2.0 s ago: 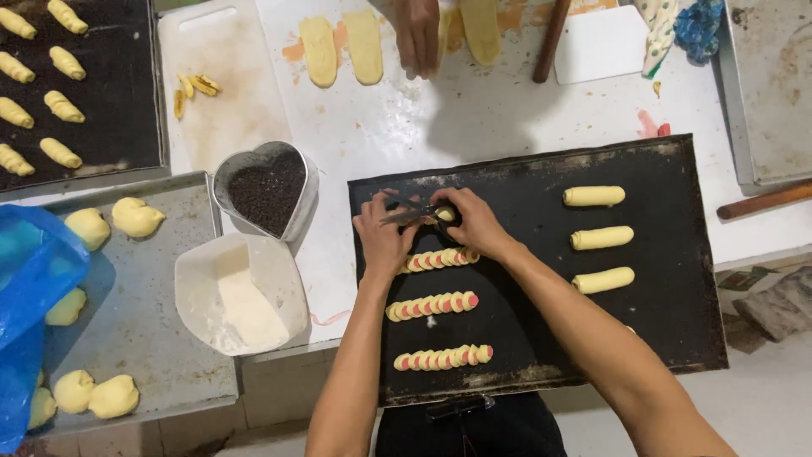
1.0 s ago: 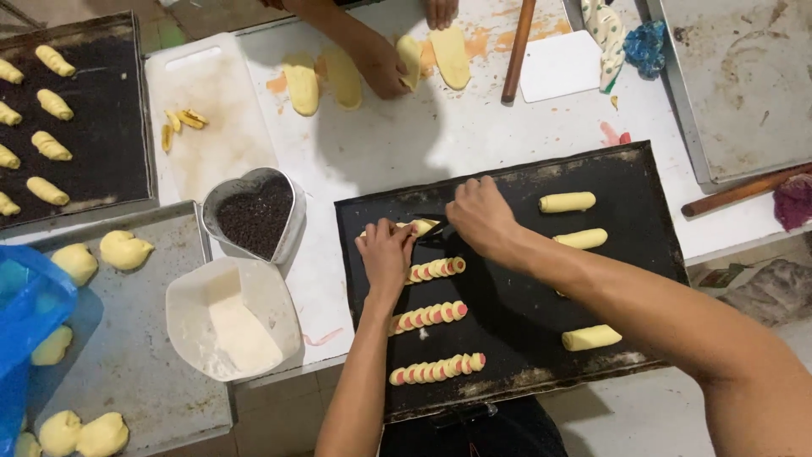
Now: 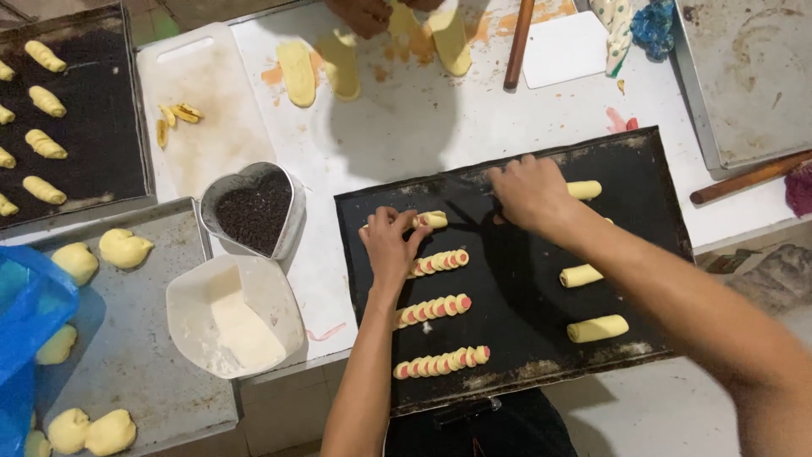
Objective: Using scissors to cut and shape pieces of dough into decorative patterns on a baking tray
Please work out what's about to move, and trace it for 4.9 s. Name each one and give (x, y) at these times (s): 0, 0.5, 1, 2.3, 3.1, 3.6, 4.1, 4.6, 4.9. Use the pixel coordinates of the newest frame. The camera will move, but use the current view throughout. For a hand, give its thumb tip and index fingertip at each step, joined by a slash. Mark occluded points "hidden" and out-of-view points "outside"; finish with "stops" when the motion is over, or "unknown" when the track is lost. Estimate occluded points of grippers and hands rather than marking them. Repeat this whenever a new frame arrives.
black-handled scissors: (490, 201) (415, 223) (459, 195) (436, 219) (449, 212) (466, 203) (485, 193) (424, 219) (453, 206)
left hand: (430, 230)/(415, 217) (411, 227)/(404, 229) (405, 221)/(405, 215) (411, 221)/(406, 236) (429, 220)/(426, 229) (427, 221)/(428, 228) (437, 226)/(421, 219) (414, 216)/(413, 222) (414, 221)/(410, 224)
right hand: (502, 219)/(504, 178) (437, 238)/(422, 205) (487, 218)/(472, 185) (470, 201)/(470, 211) (482, 200)/(484, 205) (474, 207)/(482, 222) (510, 225)/(506, 186) (449, 232)/(433, 200) (459, 228)/(448, 190)

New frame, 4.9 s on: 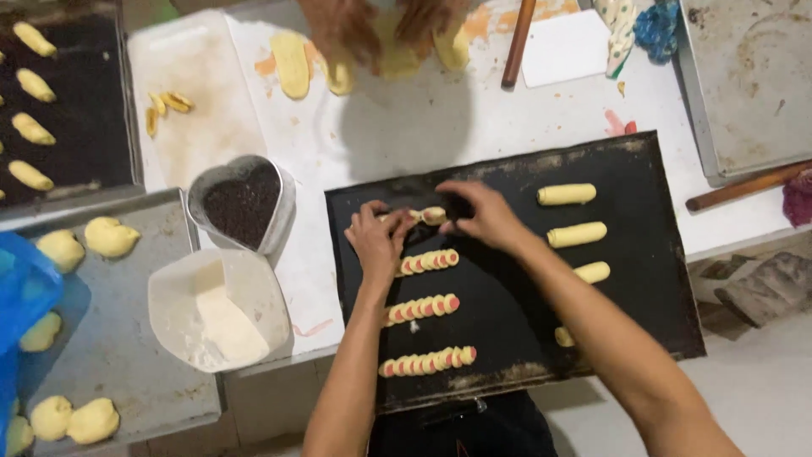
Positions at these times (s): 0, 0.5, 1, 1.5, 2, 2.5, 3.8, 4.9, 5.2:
black-handled scissors: (444, 204) (463, 211) (455, 210) (496, 201) (482, 212) (431, 206) (480, 211) (472, 213) (514, 201)
left hand: (405, 218)/(401, 221) (428, 218)/(428, 220) (423, 217)/(425, 225) (445, 229)/(436, 209) (421, 222)/(415, 217) (425, 220)/(418, 221) (433, 216)/(432, 219) (447, 217)/(448, 211) (446, 220)/(432, 210)
right hand: (450, 227)/(440, 188) (491, 206)/(486, 202) (485, 200)/(494, 210) (523, 203)/(517, 185) (497, 238)/(490, 202) (442, 227)/(433, 199) (503, 207)/(495, 199) (512, 206)/(513, 213) (531, 234)/(532, 198)

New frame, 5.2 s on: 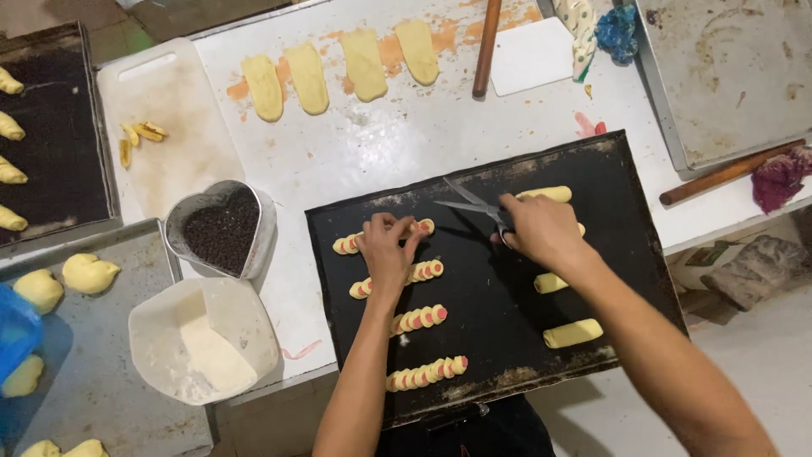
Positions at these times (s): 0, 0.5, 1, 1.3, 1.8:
black-handled scissors: (490, 209) (565, 227) (610, 219) hidden hidden
left hand: (425, 232)/(410, 224) (382, 235)/(378, 225) (410, 240)/(406, 231) (440, 251)/(434, 242) (427, 235)/(422, 245)
right hand: (508, 241)/(506, 206) (563, 250)/(569, 216) (609, 247)/(619, 228) (568, 216)/(560, 204) (426, 224)/(423, 226)

